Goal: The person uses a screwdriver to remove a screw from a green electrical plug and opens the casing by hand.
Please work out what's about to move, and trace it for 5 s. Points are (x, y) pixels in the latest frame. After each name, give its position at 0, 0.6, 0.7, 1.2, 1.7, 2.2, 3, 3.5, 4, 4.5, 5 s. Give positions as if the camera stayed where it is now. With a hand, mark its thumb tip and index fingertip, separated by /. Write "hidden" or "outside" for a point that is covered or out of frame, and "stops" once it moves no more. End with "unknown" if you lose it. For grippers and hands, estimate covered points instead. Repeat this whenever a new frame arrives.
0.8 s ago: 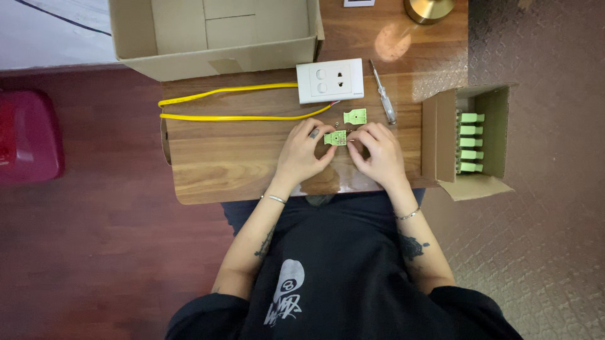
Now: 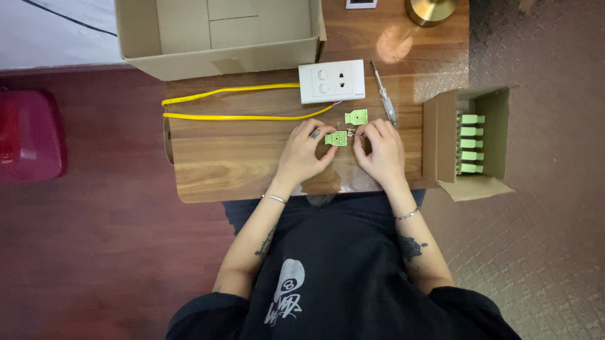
left hand: (334, 149)/(334, 132) (319, 124)/(329, 115) (319, 121)/(329, 109) (317, 131)/(317, 129) (322, 142)/(325, 140) (313, 140)/(325, 139) (324, 140)/(326, 139) stops
right hand: (359, 138)/(359, 137) (345, 146)/(347, 130) (344, 146)/(345, 130) (343, 145)/(345, 131) (343, 145)/(344, 130) (343, 145)/(345, 131) (352, 139)/(355, 134) (357, 135)/(358, 135) (352, 139)/(348, 141) (353, 140)/(349, 140) (359, 132)/(359, 131)

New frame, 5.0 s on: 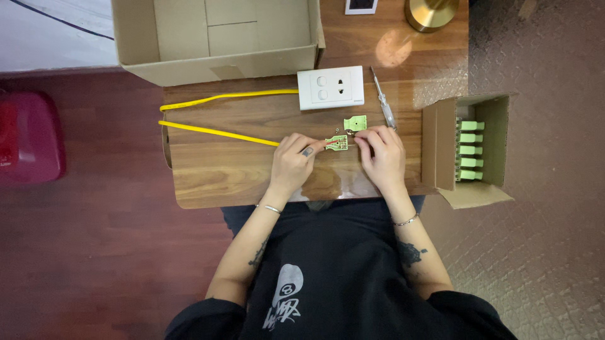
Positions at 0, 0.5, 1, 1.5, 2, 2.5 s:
right hand: (358, 138)/(358, 137) (359, 136)/(361, 137) (354, 138)/(352, 139) (357, 139)/(351, 140) (345, 145)/(346, 140) (345, 144)/(346, 139)

